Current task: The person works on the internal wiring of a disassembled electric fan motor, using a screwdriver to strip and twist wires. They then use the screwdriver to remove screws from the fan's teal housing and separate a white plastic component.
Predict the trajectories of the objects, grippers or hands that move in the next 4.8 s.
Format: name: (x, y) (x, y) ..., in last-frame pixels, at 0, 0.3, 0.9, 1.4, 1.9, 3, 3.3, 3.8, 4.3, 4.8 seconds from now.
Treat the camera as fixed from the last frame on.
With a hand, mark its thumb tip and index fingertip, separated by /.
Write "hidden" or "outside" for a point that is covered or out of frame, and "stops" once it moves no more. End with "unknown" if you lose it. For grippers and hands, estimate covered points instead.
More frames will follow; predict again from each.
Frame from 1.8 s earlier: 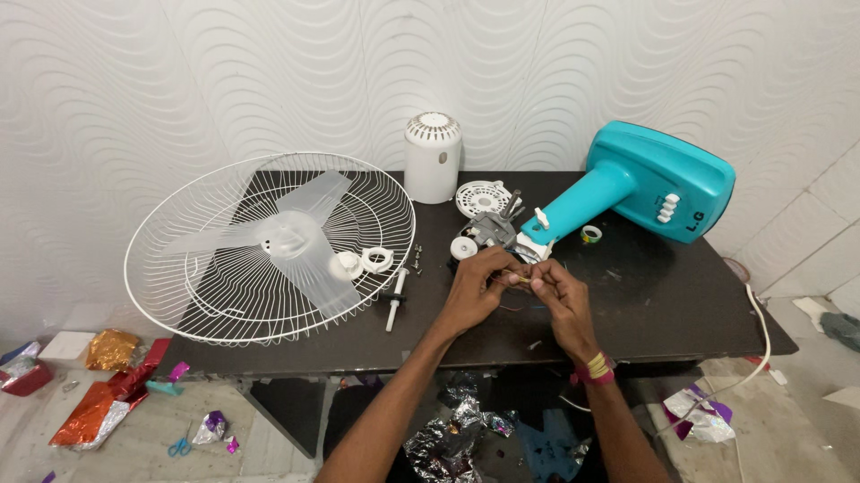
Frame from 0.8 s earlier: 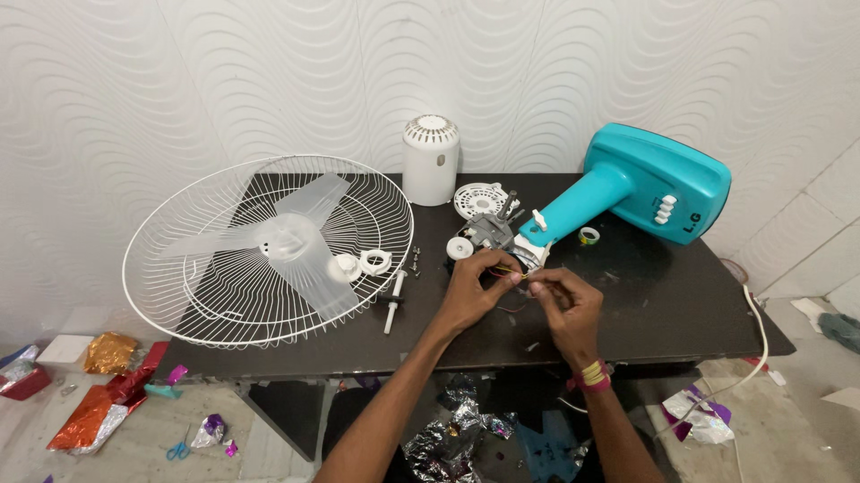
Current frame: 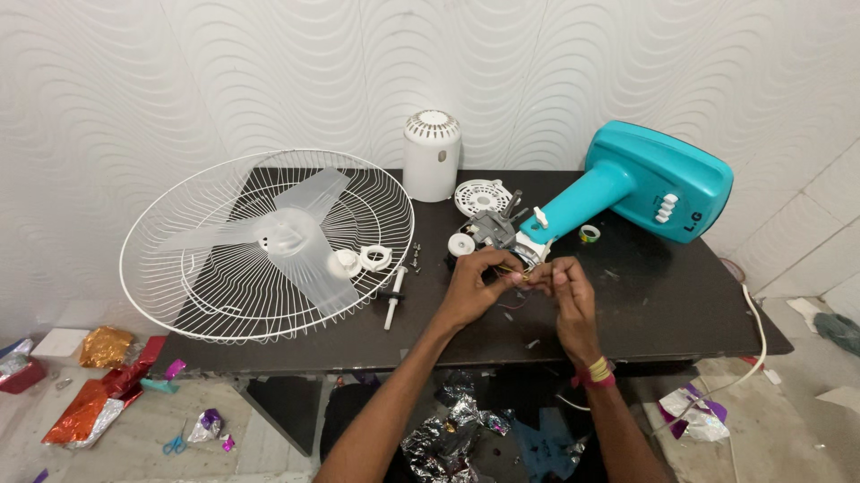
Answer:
left hand: (521, 279)/(520, 270) (521, 283)/(519, 274) (522, 280)/(519, 274) (522, 279)/(519, 276) (520, 272)/(515, 275) (518, 268)/(518, 268) (517, 267)/(516, 268) (513, 262)/(514, 266) (524, 273)/(522, 273) (527, 279)/(522, 280)
right hand: (558, 269)/(545, 273) (538, 282)/(540, 269) (534, 280)/(530, 278) (532, 280)/(526, 280) (534, 281)/(532, 276) (527, 279)/(524, 281) (526, 279)/(524, 280) (527, 282)/(527, 269) (530, 280)/(534, 270) (539, 275)/(535, 279)

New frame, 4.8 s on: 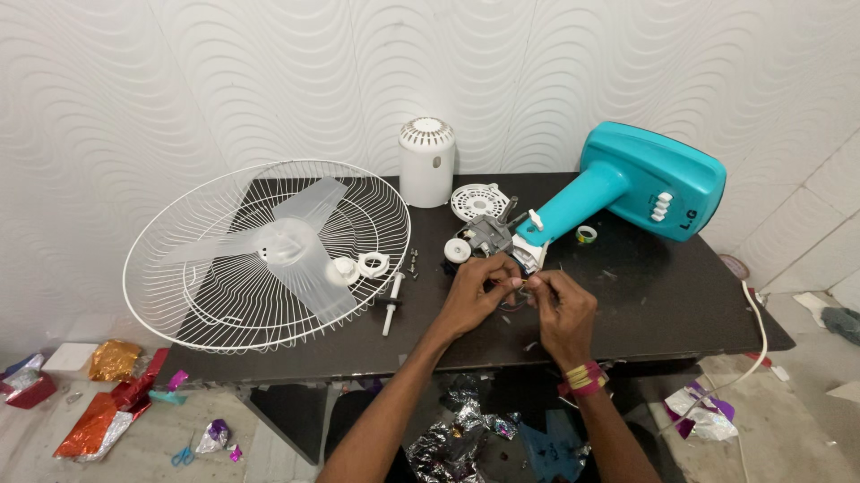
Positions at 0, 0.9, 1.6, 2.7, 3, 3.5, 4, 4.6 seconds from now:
left hand: (521, 281)/(516, 281) (520, 277)/(515, 279) (507, 265)/(508, 263) (523, 295)/(504, 251) (525, 298)/(510, 259) (524, 301)/(512, 270) (526, 302)/(512, 261) (525, 302)/(510, 260)
right hand: (533, 276)/(529, 280) (530, 277)/(533, 275) (498, 316)/(506, 293) (556, 270)/(552, 297) (529, 295)/(522, 276) (528, 300)/(531, 291) (527, 300)/(544, 284) (529, 298)/(544, 296)

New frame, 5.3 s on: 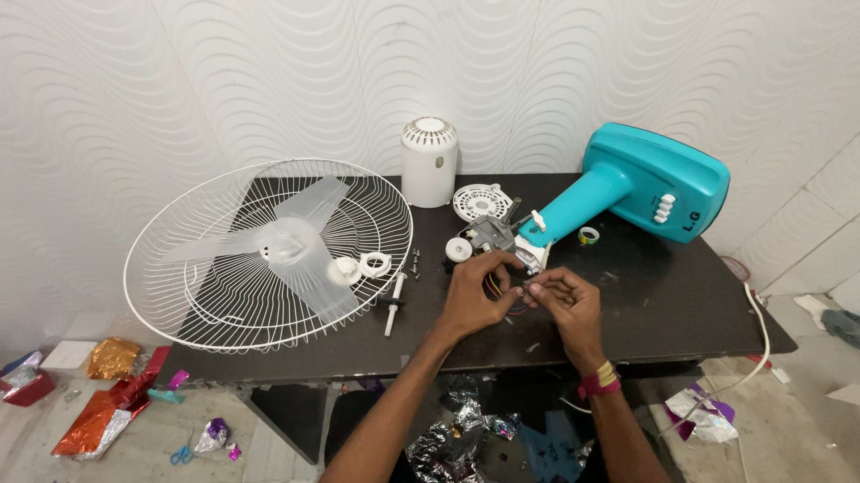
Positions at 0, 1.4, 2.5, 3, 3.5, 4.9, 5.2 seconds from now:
bunch of thin colored wires: (520, 293) (517, 296) (516, 292) (517, 298) (527, 303) (527, 311) (527, 313)
left hand: (517, 290)/(519, 265) (515, 278)/(515, 271) (516, 283)/(514, 279) (514, 277)/(516, 271) (518, 278)/(515, 277) (469, 251)/(457, 230) (480, 272)/(464, 231)
right hand: (535, 287)/(533, 281) (532, 294)/(532, 293) (530, 298)/(528, 298) (535, 292)/(529, 285) (541, 289)/(537, 289) (540, 272)/(534, 259) (529, 278)/(530, 259)

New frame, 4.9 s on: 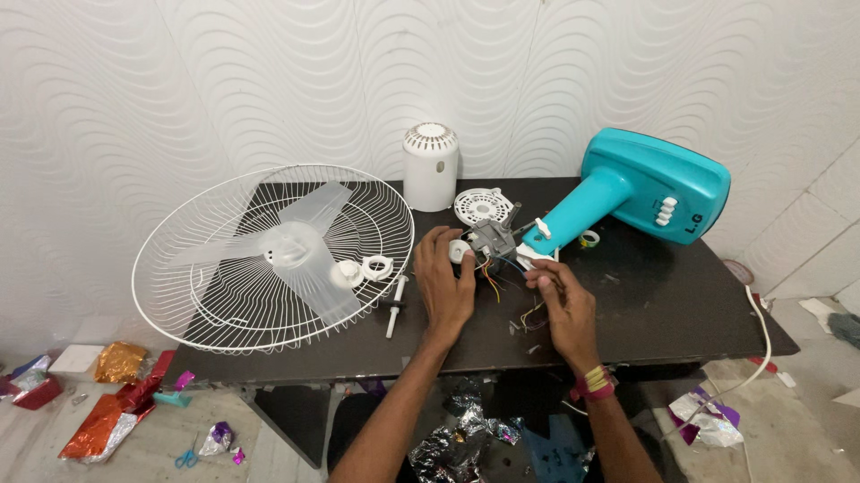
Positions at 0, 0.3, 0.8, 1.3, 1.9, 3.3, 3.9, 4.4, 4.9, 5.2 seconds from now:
teal fan base and stand: (626, 189) (626, 189) (626, 189) (626, 189) (626, 189) (626, 189) (626, 189) (604, 203) (597, 212) (602, 213)
grey metal fan motor: (489, 241) (489, 240) (484, 240) (439, 228) (445, 224) (446, 208) stops
left hand: (470, 254)/(458, 234) (481, 275)/(465, 234) (494, 268)/(461, 231) (467, 250)/(429, 229) (466, 256)/(437, 224) (423, 220)/(411, 177) (498, 287)/(490, 256) (509, 301)/(489, 253) (505, 295)/(478, 249) (501, 291)/(477, 243)
right hand: (541, 275)/(535, 262) (530, 281)/(530, 262) (523, 286)/(525, 266) (521, 285)/(523, 266) (524, 285)/(524, 266) (532, 282)/(529, 266) (539, 283)/(550, 259) (521, 301)/(518, 270) (561, 290)/(572, 283) (559, 300)/(569, 297)

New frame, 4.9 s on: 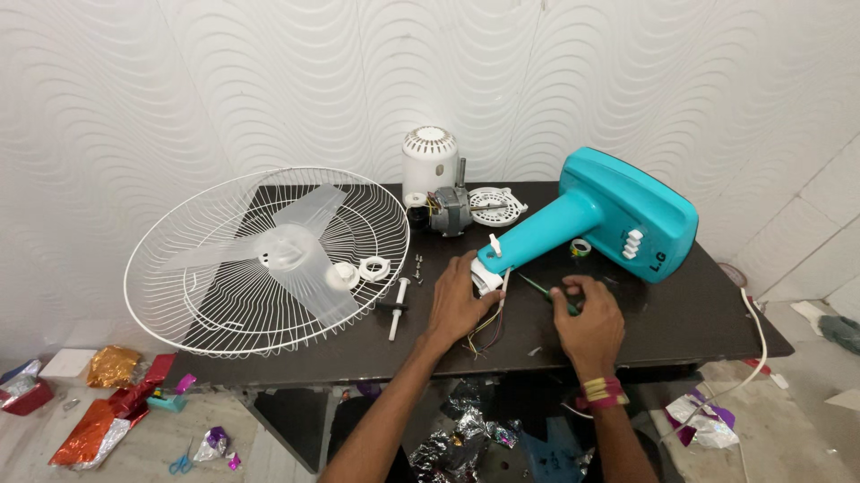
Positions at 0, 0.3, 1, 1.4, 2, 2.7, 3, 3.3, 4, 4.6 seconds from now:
teal fan base and stand: (593, 215) (597, 216) (586, 217) (587, 216) (583, 198) (592, 212) stops
green-handled screwdriver: (554, 297) (547, 296) (627, 273) (653, 280) (635, 270) (605, 288) (531, 313) (516, 295) (533, 280) (541, 283)
white wing knob bolt: (494, 244) (494, 244) (494, 244) (494, 244) (494, 244) (494, 244) (494, 244) (494, 244) (494, 244) (502, 281)
left hand: (501, 296)/(475, 250) (498, 292)/(475, 245) (490, 307)/(472, 251) (493, 305)/(479, 252) (495, 295)/(479, 229) (485, 285)/(485, 238) (497, 284)/(489, 243) (490, 288)/(486, 247) (494, 297)/(490, 251) (497, 299)/(490, 250)
right hand: (557, 292)/(568, 285) (555, 302)/(564, 299) (612, 265)/(600, 266) (624, 274)/(646, 273) (617, 270)/(618, 276) (615, 300)/(596, 292) (545, 324)/(524, 321) (522, 301)/(512, 302) (525, 287)/(517, 287) (517, 273)/(530, 264)

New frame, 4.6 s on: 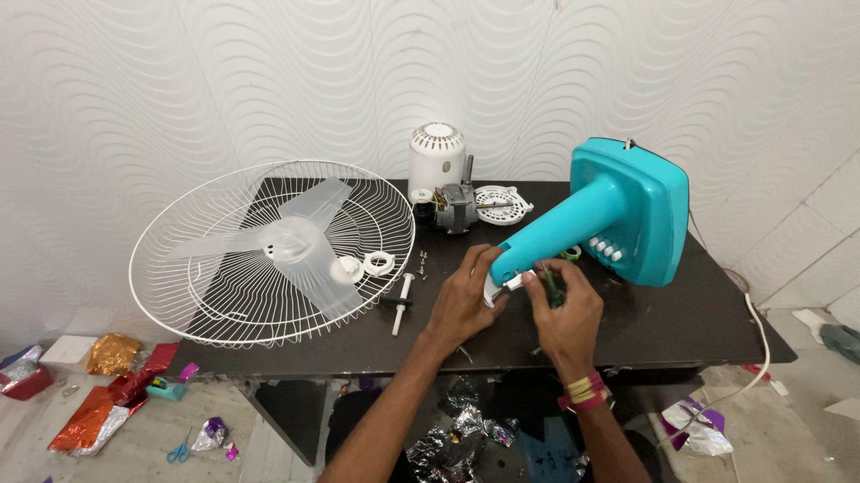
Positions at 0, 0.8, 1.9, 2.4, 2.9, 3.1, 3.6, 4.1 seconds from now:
white wing knob bolt: (519, 280) (524, 279) (529, 285) (533, 288) (521, 286) (529, 285) (525, 285) (538, 288)
right hand: (528, 274)/(540, 265) (517, 279)/(529, 276) (526, 296)/(541, 279) (517, 293)/(530, 277) (521, 280)/(537, 281) (514, 286)/(532, 278) (515, 297)/(530, 279) (527, 296)/(535, 282)

